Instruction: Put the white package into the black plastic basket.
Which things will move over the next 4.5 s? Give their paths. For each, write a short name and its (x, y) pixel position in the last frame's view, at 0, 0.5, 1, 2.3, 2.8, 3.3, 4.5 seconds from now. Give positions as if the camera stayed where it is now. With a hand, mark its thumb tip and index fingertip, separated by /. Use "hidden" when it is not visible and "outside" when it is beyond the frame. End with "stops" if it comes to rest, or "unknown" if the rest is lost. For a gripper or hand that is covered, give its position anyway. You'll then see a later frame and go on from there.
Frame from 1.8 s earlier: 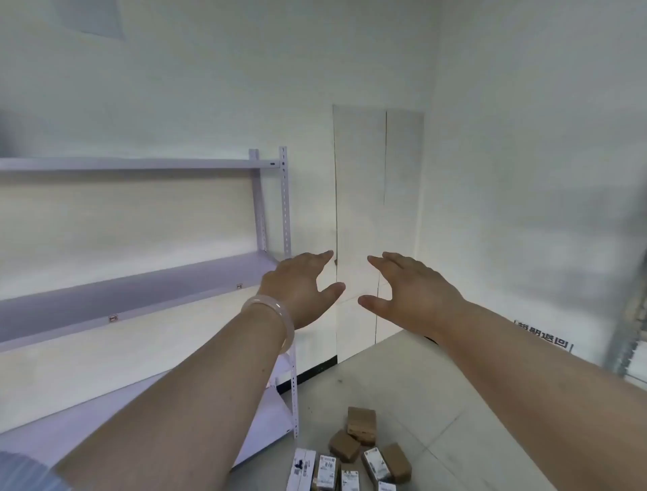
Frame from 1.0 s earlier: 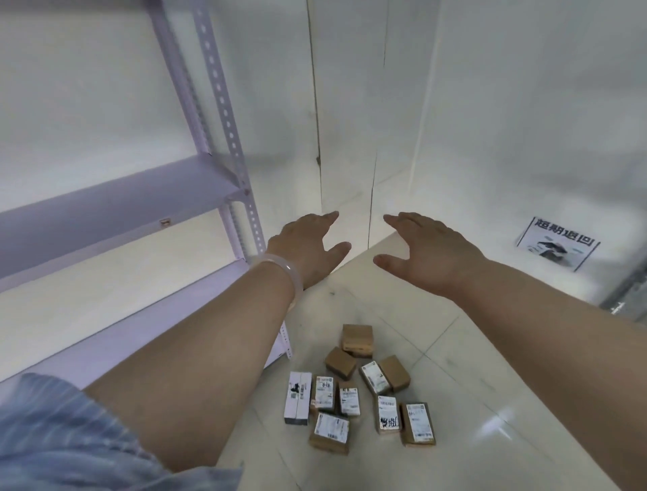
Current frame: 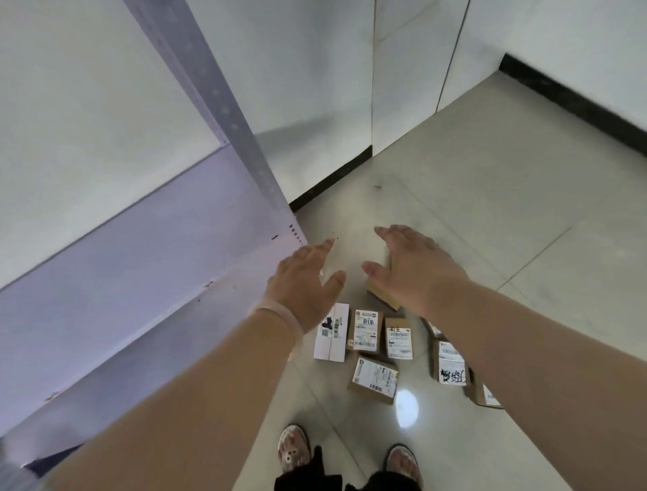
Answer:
white package: (333, 332) (333, 332) (324, 335) hidden hidden hidden outside
left hand: (342, 268)/(330, 234) (322, 333)/(317, 318) (320, 336)/(309, 323) unknown
right hand: (363, 259)/(375, 221) (339, 337)/(340, 328) (331, 339)/(339, 332) unknown

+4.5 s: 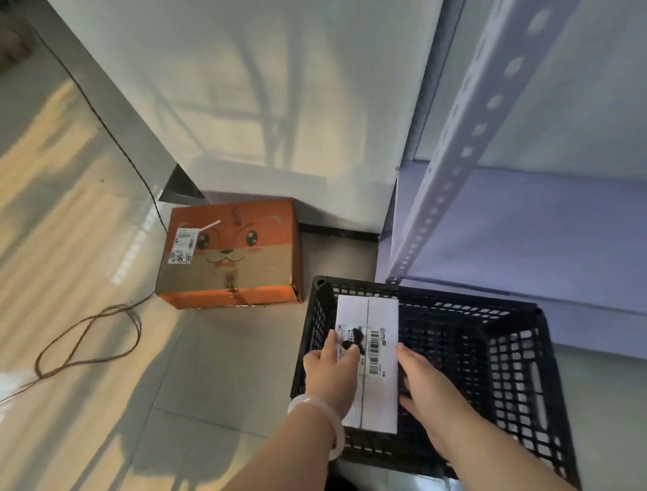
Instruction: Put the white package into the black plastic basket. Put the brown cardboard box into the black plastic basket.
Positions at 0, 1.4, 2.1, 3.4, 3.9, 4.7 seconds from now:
white package: (367, 362) (342, 343) stops
left hand: (355, 342)/(336, 326) outside unknown
right hand: (395, 342)/(387, 340) outside unknown

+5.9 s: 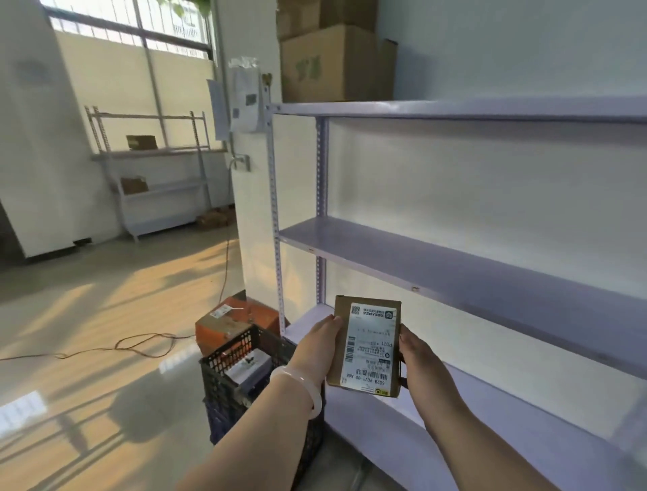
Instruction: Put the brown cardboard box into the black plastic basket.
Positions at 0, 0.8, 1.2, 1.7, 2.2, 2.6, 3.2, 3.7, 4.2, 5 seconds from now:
brown cardboard box with printed label: (366, 345) (249, 295) (255, 323) (263, 361) (268, 366) (268, 364) hidden hidden hidden hidden
left hand: (338, 317)/(355, 329) (233, 275)/(239, 287) (247, 303)/(253, 307) (261, 347)/(262, 356) (265, 358)/(269, 357) (266, 353)/(269, 351) (297, 290)/(308, 295) (348, 367)/(371, 382) outside outside
right hand: (398, 330)/(377, 330) (267, 280)/(252, 282) (264, 318)/(269, 316) (272, 358)/(279, 362) (272, 368)/(279, 371) (276, 362)/(285, 364) (304, 301)/(320, 310) (355, 415)/(386, 456) outside outside

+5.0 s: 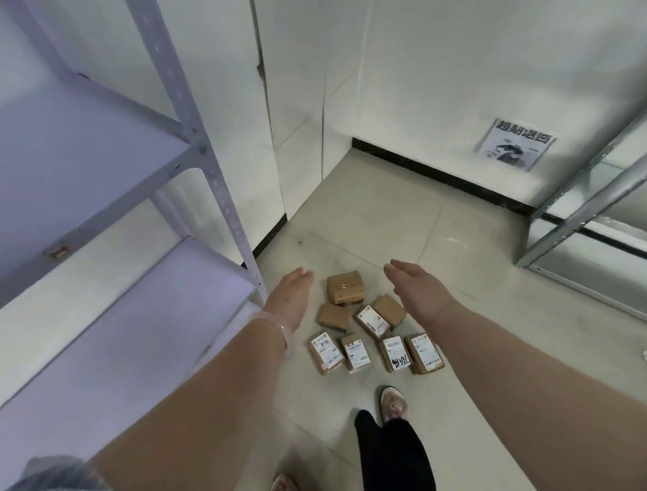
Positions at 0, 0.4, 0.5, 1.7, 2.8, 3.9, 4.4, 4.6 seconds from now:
brown cardboard box with handwriting and red sticker: (326, 351) (326, 351) (326, 351) (315, 299) hidden hidden outside outside
right hand: (384, 263)/(388, 258) (357, 271)/(356, 268) (352, 289)/(353, 285) (325, 294)/(317, 289) unknown

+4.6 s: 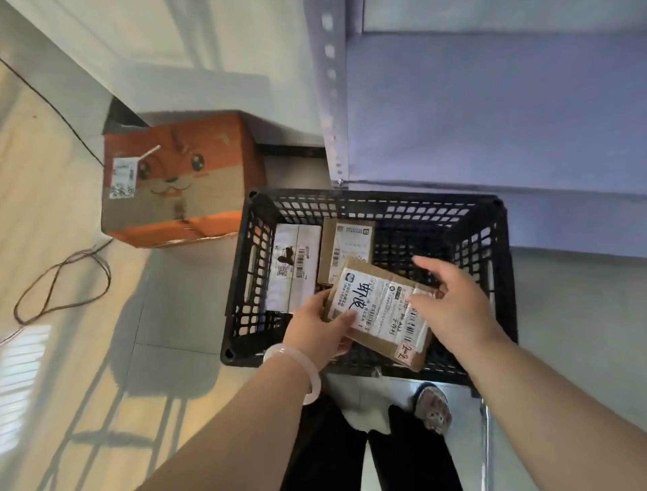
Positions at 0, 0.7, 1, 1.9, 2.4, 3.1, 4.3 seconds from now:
brown cardboard box with handwriting and red sticker: (381, 312) (349, 316) (354, 315) hidden hidden hidden hidden
left hand: (353, 313)/(341, 291) (320, 319)/(320, 311) (321, 313)/(318, 294) unknown
right hand: (415, 298)/(414, 258) (383, 323)/(377, 318) (387, 312)/(384, 295) unknown

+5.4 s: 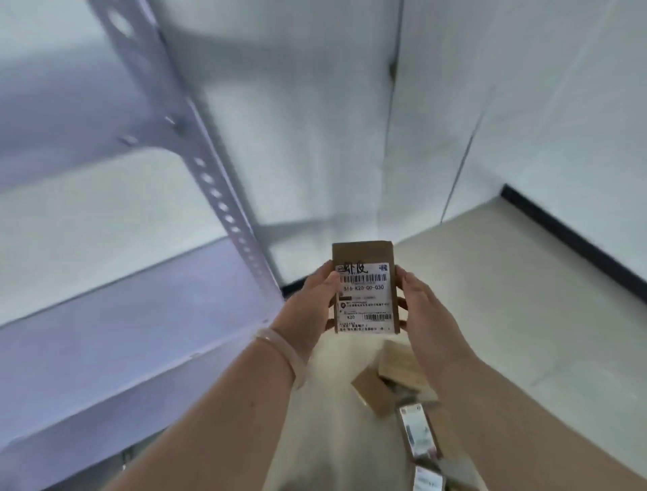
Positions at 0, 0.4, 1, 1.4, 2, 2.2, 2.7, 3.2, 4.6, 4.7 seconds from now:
small brown cardboard box with handwritten label: (364, 288) hidden hidden hidden hidden hidden outside outside hidden hidden

